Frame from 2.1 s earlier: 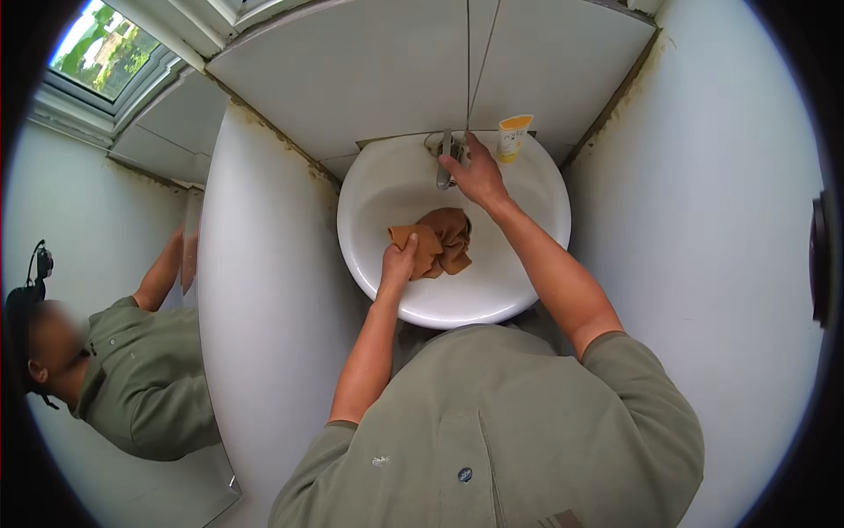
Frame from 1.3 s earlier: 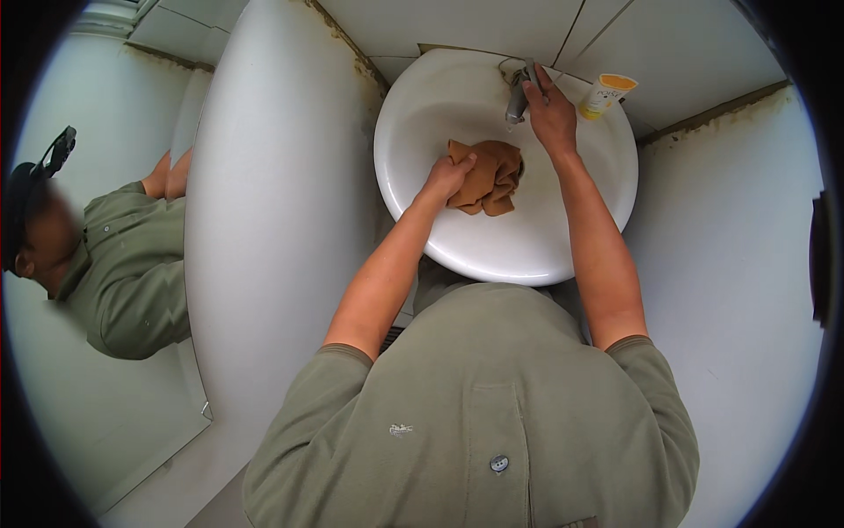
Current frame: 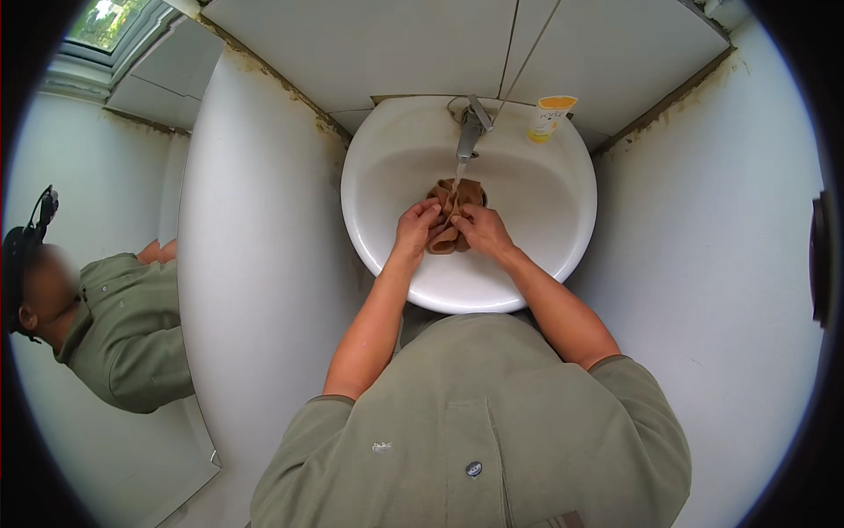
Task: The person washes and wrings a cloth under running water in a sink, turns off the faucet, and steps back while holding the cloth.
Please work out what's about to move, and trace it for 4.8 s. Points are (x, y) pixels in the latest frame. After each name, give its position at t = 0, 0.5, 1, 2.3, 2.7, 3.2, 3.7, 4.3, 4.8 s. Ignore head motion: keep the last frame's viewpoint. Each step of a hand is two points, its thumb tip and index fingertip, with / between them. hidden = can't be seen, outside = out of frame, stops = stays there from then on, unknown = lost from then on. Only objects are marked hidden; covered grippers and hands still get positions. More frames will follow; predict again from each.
brown cloth: (452, 211) (461, 217) (460, 213) (446, 220) (445, 201) (439, 206) (447, 205) (440, 211) (419, 198)
left hand: (434, 204)/(440, 202) (442, 200)/(443, 202) (403, 193)/(405, 193) (429, 179)/(436, 182) (444, 205)/(439, 184) (414, 203)/(421, 198) (415, 183)/(419, 180) (433, 201)/(445, 199) (399, 193)/(405, 199)
right hand: (454, 218)/(458, 217) (479, 205)/(477, 217) (514, 200)/(507, 212) (445, 184)/(445, 184) (438, 200)/(448, 214) (455, 206)/(456, 201) (445, 193)/(455, 174) (438, 207)/(445, 206) (446, 191)/(444, 184)

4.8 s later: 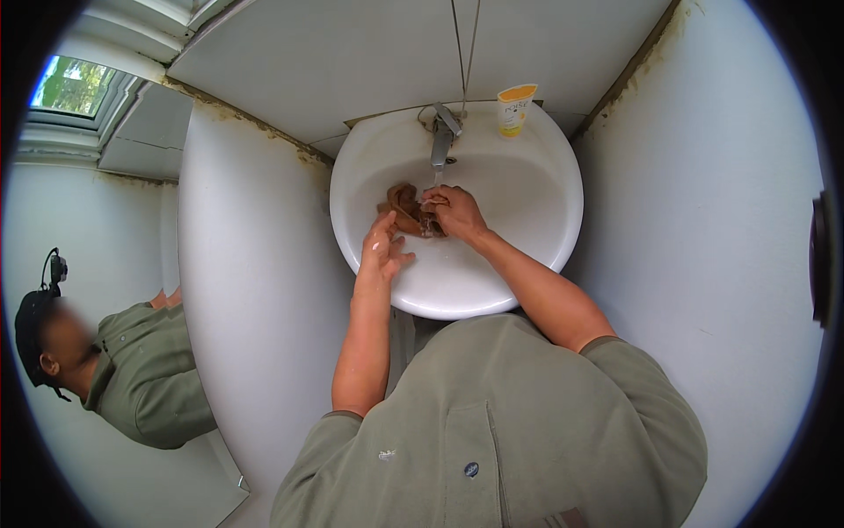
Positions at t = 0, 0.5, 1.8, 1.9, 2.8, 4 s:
brown cloth: (407, 211) (420, 197) (423, 216) (440, 212) (440, 246) (437, 212)
left hand: (388, 209)/(396, 214) (418, 202)/(438, 204) (409, 217)/(418, 218) (432, 214)/(442, 208) (434, 201)/(445, 212) (413, 182)/(418, 186)
right hand: (433, 200)/(430, 193) (397, 231)/(416, 237) (427, 223)/(425, 206) (411, 246)/(404, 232) (429, 202)/(437, 207) (453, 192)/(464, 187)

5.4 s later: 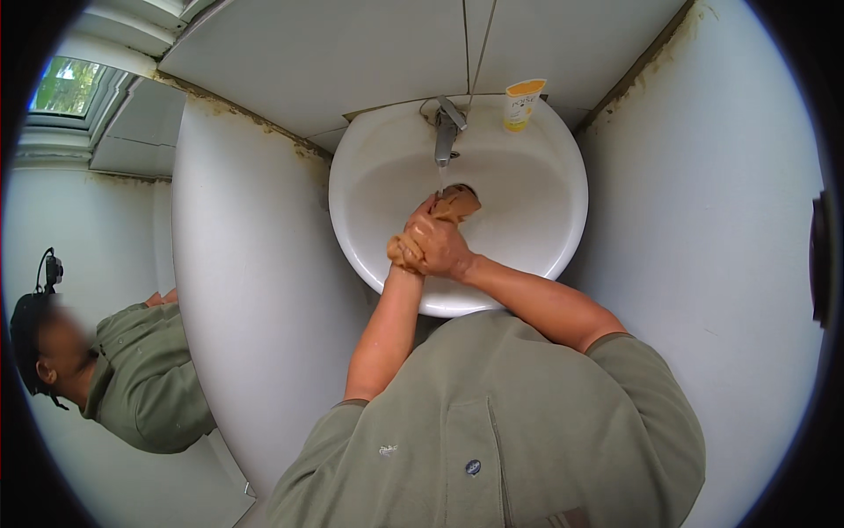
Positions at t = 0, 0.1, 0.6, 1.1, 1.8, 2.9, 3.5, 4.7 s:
brown cloth: (446, 214) (429, 229) (417, 201) (425, 195) (428, 198) (432, 211) (443, 215) (443, 213)
left hand: (434, 201)/(450, 198) (432, 199)/(445, 196) (401, 194)/(401, 202) (414, 201)/(430, 202) (393, 204)/(385, 204) (409, 186)/(426, 187) (458, 214)/(460, 216) (422, 201)/(454, 214)
right hand: (406, 253)/(410, 242) (428, 208)/(436, 201) (446, 200)/(438, 186) (414, 218)/(429, 213) (457, 201)/(469, 189) (440, 183)/(441, 197) (442, 179)/(446, 190) (472, 165)/(424, 179)

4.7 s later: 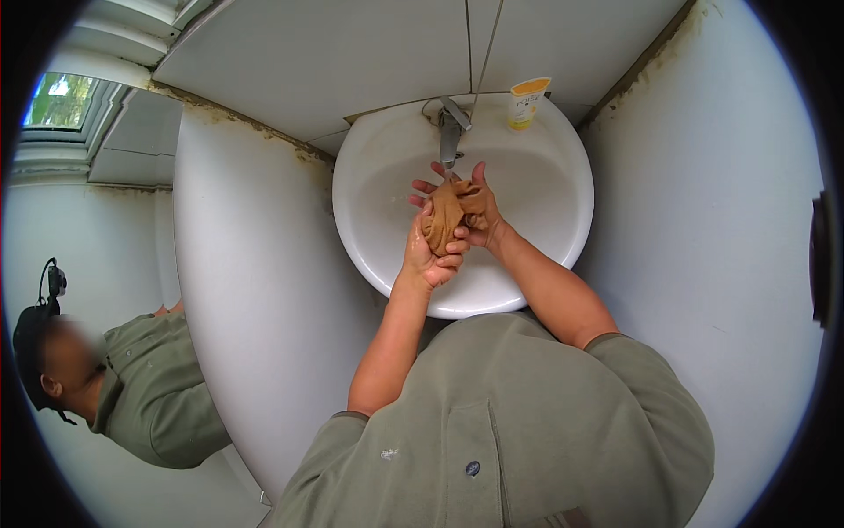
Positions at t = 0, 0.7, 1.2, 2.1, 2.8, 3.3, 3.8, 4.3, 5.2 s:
brown cloth: (448, 214) (451, 222) (446, 215) (429, 235) (439, 211) (452, 230) (449, 226) (458, 213) (429, 217)
left hand: (427, 202)/(459, 214) (476, 230)/(471, 232) (452, 228)/(437, 231) (393, 227)/(404, 202) (336, 216)/(339, 199) (451, 233)/(443, 202) (412, 226)/(407, 218) (430, 205)/(430, 208) (407, 210)/(401, 203)
right hand: (476, 164)/(428, 179) (424, 196)/(435, 214) (440, 179)/(437, 197) (450, 206)/(442, 198) (503, 162)/(486, 152) (455, 204)/(454, 206) (475, 206)/(478, 176) (481, 177)/(478, 165) (450, 191)/(462, 189)

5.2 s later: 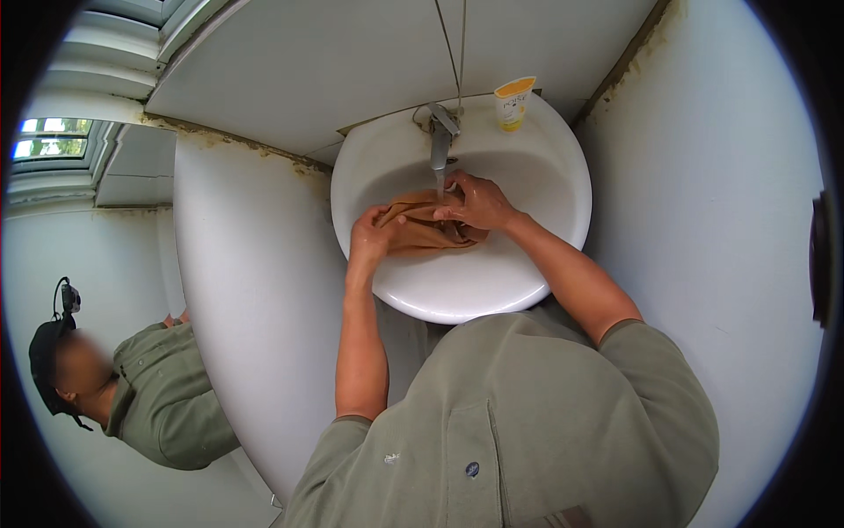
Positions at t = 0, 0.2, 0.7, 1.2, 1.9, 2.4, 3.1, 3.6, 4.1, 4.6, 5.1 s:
brown cloth: (425, 224) (415, 223) (430, 218) (440, 234) (410, 213) (414, 209) (442, 215) (421, 224) (405, 227) (452, 229) (442, 227)
left hand: (402, 219)/(396, 212) (366, 206)/(359, 198) (402, 217)/(410, 217) (424, 206)/(442, 202) (377, 201)/(385, 195) (396, 211)/(423, 204) (433, 203)/(450, 200) (397, 201)/(411, 198) (409, 210)/(427, 211) (434, 195)/(448, 198) (432, 196)/(449, 201)
right hand: (444, 198)/(457, 195) (463, 215)/(468, 202) (437, 218)/(442, 207) (439, 205)/(449, 204) (432, 239)/(442, 210) (410, 249)/(401, 236) (406, 256)/(418, 252) (440, 242)/(449, 216) (427, 234)/(417, 224) (451, 203)/(451, 196) (432, 198)/(440, 196)

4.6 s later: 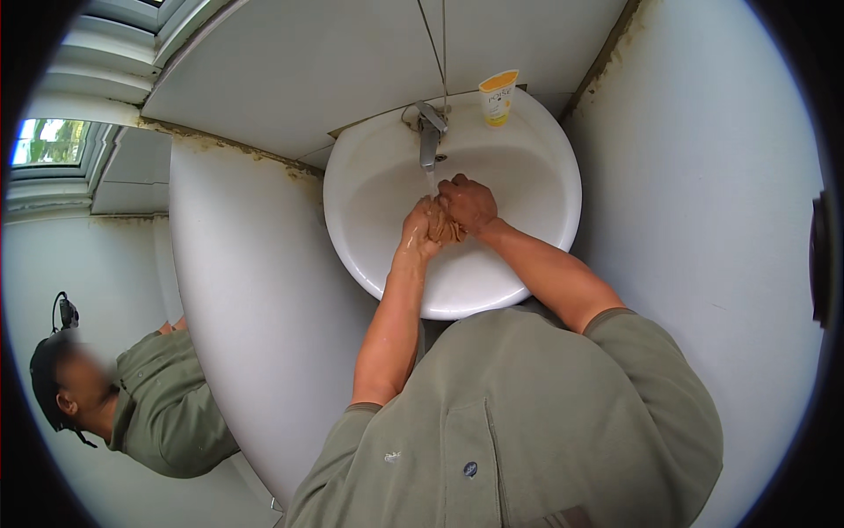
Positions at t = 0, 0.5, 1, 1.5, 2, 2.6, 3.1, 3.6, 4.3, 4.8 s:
brown cloth: (444, 227) (435, 225) (392, 224) (435, 240) (449, 232) (425, 211) (418, 217) (415, 209) (433, 230) (440, 230)
left hand: (425, 194)/(439, 197) (424, 194)/(440, 199) (346, 200)/(362, 194) (426, 248)/(410, 251) (440, 217)/(455, 221) (397, 203)/(419, 207) (380, 196)/(411, 192) (401, 221)/(418, 227) (420, 201)/(428, 203) (422, 200)/(432, 199)
right hand: (442, 201)/(442, 194) (424, 197)/(431, 195) (431, 185)/(433, 201) (416, 175)/(413, 190) (386, 264)/(413, 260) (385, 262)/(405, 261) (428, 223)/(439, 205) (431, 212)/(433, 210) (425, 203)/(437, 203) (435, 180)/(442, 178)

